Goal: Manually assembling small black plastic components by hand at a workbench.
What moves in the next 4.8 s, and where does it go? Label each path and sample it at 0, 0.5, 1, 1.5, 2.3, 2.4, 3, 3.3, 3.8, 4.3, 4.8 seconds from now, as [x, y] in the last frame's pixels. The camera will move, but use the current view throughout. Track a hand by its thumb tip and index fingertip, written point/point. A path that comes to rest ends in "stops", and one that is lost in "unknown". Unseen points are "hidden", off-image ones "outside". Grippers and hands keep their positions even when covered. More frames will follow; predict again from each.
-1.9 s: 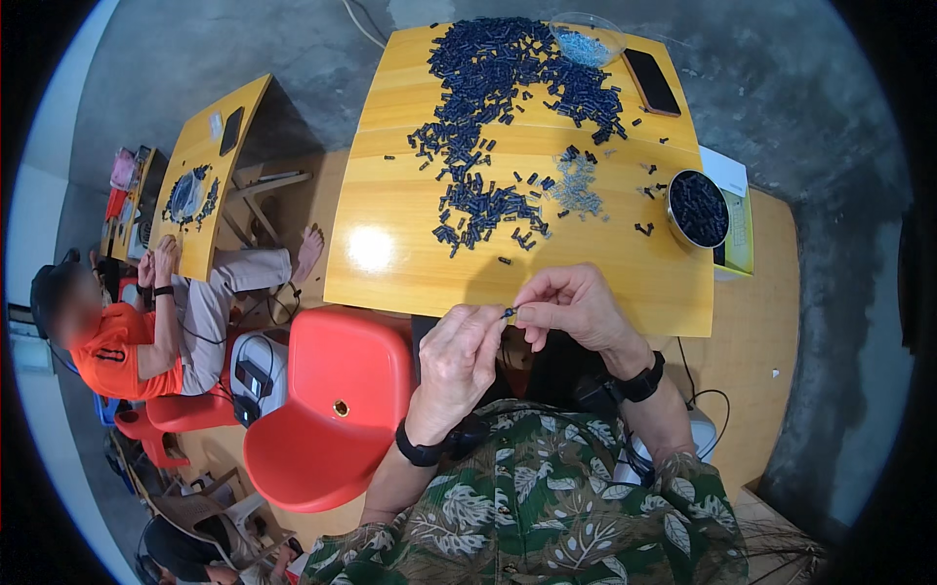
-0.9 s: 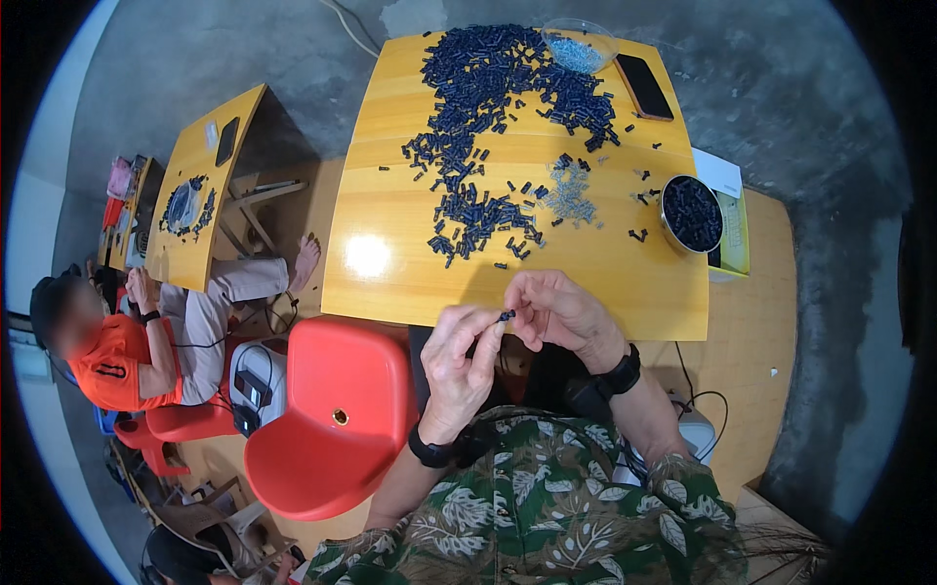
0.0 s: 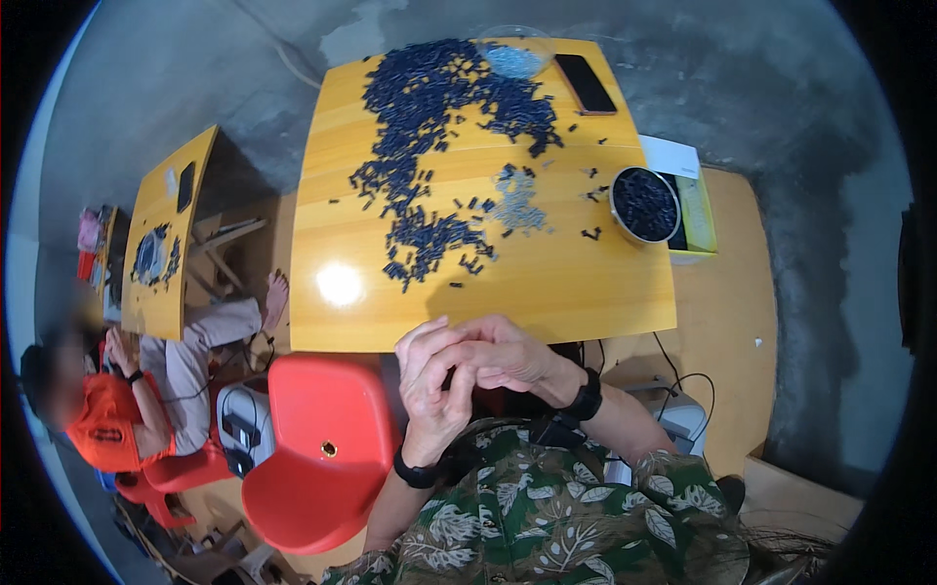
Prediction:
small black plastic tube: hidden hidden hidden hidden [468, 310] [465, 314] [461, 329] [459, 337] [450, 328] stops
left hand: [474, 358]/[471, 347] [436, 342]/[427, 323] [423, 330]/[416, 317] [421, 330]/[415, 318] [443, 333]/[437, 312] [448, 334]/[442, 309] [455, 350]/[454, 335] [458, 345]/[453, 333] [451, 336]/[447, 328] stops
right hand: [460, 348]/[445, 359] [606, 233]/[607, 218] [653, 192]/[656, 187] [478, 250]/[483, 238] [474, 311]/[467, 300] [473, 318]/[466, 306] [463, 339]/[458, 338] [473, 328]/[473, 327] [549, 225]/[549, 221] [538, 242]/[534, 236] [548, 237]/[545, 232]

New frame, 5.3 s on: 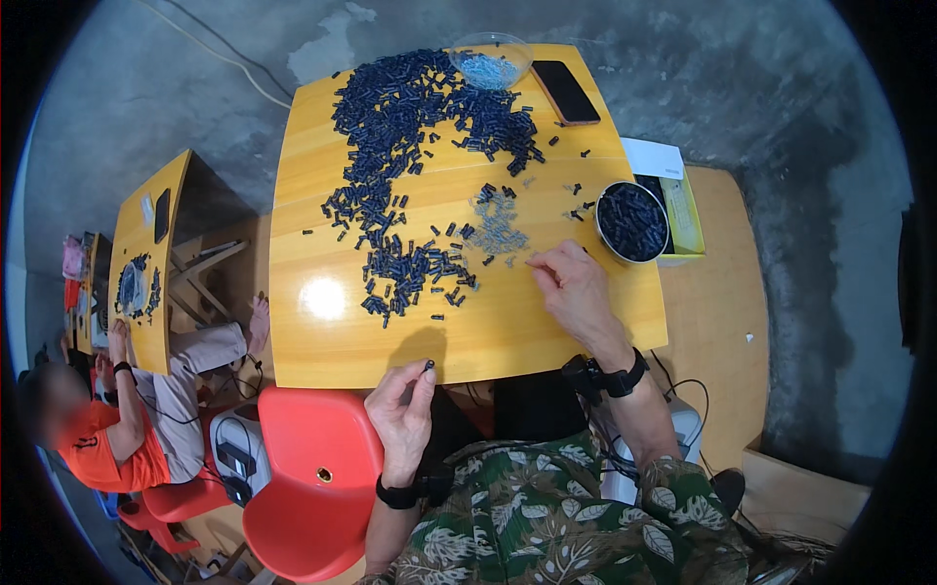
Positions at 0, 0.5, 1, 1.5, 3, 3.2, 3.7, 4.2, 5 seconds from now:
small black plastic tube: [429, 364] [434, 365] [446, 371] [441, 378] [430, 373] [430, 377] [447, 386] stops
tiny grey insert: hidden hidden [475, 352] [453, 376] hidden hidden hidden hidden hidden
small black plastic plug: [438, 317] [438, 317] [438, 317] [438, 317] [439, 317] [445, 363] [455, 386] [455, 392] [461, 383]
left hand: [432, 372]/[429, 365] [435, 372]/[432, 367] [443, 379]/[440, 368] [436, 386]/[433, 374] [427, 380]/[424, 375] [429, 384]/[426, 375] [443, 391]/[440, 382] [444, 393]/[441, 385] [449, 392]/[448, 387]
right hand: [540, 269]/[534, 263] [528, 267]/[528, 262] [484, 352]/[474, 344] [459, 373]/[456, 369] [448, 319]/[449, 314] [454, 361]/[450, 354] [466, 387]/[461, 378] [469, 390]/[466, 383] [471, 379]/[467, 374]

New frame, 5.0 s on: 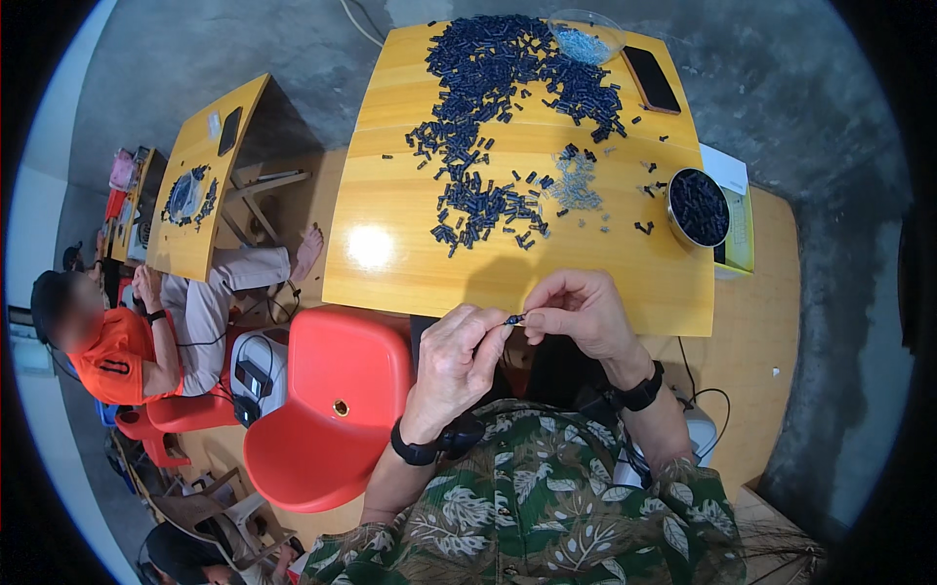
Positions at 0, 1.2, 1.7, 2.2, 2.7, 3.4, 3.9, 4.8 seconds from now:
small black plastic tube: [511, 320] [491, 306] [504, 306] hidden hidden [522, 293] hidden hidden
small black plastic plug: [520, 317] [497, 302] hidden hidden hidden hidden hidden hidden
left hand: [506, 325]/[506, 319] [490, 312]/[487, 305] [497, 316]/[500, 298] [509, 334]/[509, 323] [509, 339]/[506, 333] [503, 316]/[502, 292] [460, 301]/[461, 292] [467, 301]/[464, 293]
right hand: [531, 315]/[527, 310] [505, 289]/[497, 294] [509, 294]/[500, 312] [504, 325]/[505, 332] [501, 332]/[504, 343] [538, 289]/[524, 296] [712, 208]/[717, 201] [527, 217]/[524, 214]

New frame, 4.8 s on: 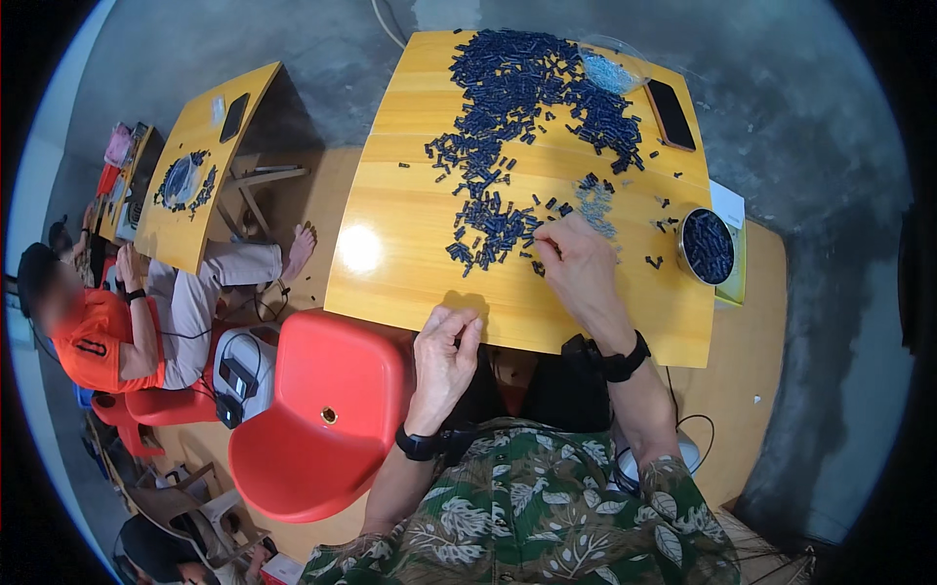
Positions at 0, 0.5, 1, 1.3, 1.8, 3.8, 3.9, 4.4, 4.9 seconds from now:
small black plastic tube: hidden hidden [527, 297] [518, 328] hidden [508, 328] [507, 329] [515, 337] [514, 339]
left hand: [478, 321]/[475, 313] [479, 319]/[476, 312] [487, 324]/[489, 310] [509, 336]/[516, 314] [509, 343]/[513, 328] [507, 334]/[503, 333] [506, 335]/[503, 333] [513, 344]/[510, 338] [508, 347]/[509, 338]
right hand: [545, 243]/[543, 240] [526, 239]/[519, 230] [537, 291]/[525, 282] [532, 315]/[523, 317] [523, 331]/[517, 336] [615, 241]/[617, 237] [618, 238]/[620, 235] [568, 312]/[557, 304] [537, 335]/[533, 327]

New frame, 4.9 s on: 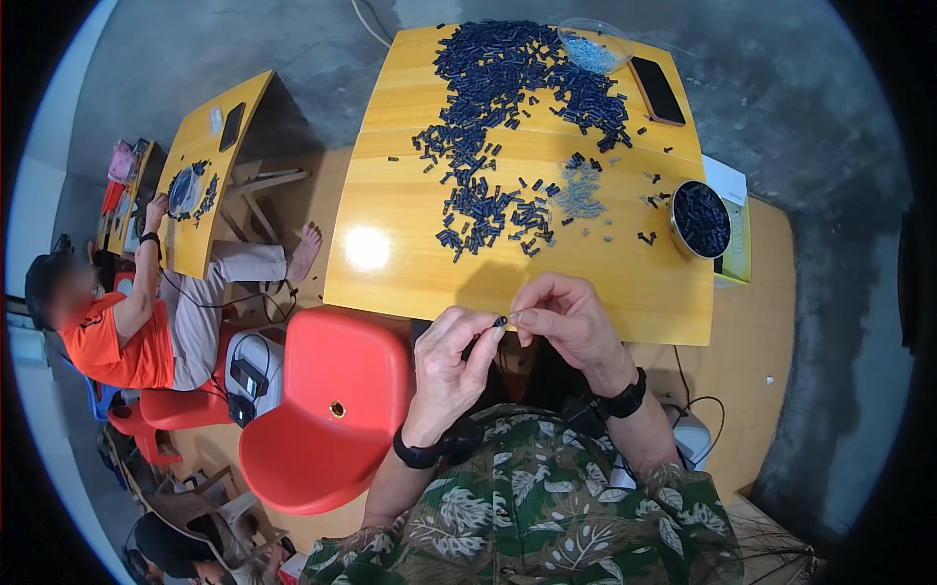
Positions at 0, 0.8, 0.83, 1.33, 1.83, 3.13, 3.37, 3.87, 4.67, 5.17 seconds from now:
small black plastic plug: hidden hidden hidden hidden hidden [534, 293] [530, 307] [529, 318] [521, 323] [522, 325]
right hand: [523, 314]/[518, 307] [516, 319]/[517, 314] [516, 319]/[517, 314] [519, 320]/[522, 316] [525, 322]/[523, 318] [539, 289]/[528, 276] [542, 304]/[529, 289] [538, 321]/[535, 311] [532, 324]/[531, 316] [533, 324]/[534, 319]

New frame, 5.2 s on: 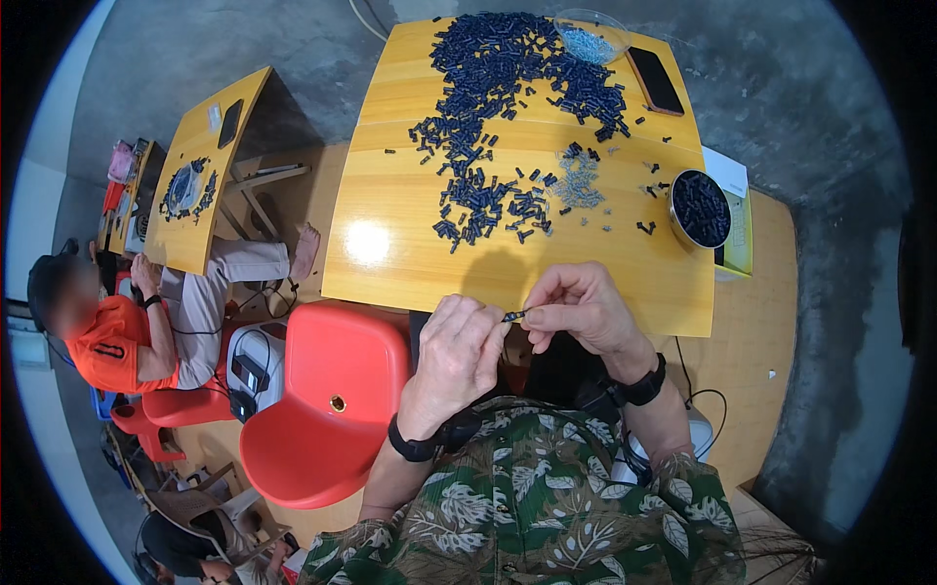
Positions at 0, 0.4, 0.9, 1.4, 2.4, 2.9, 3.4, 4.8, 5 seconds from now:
right hand: [531, 313]/[531, 309] [532, 311]/[533, 305] [530, 313]/[531, 307] [536, 313]/[534, 308] [522, 312]/[522, 310] [522, 294]/[515, 303] [515, 293]/[513, 304] [518, 301]/[504, 318] [515, 311]/[509, 316]

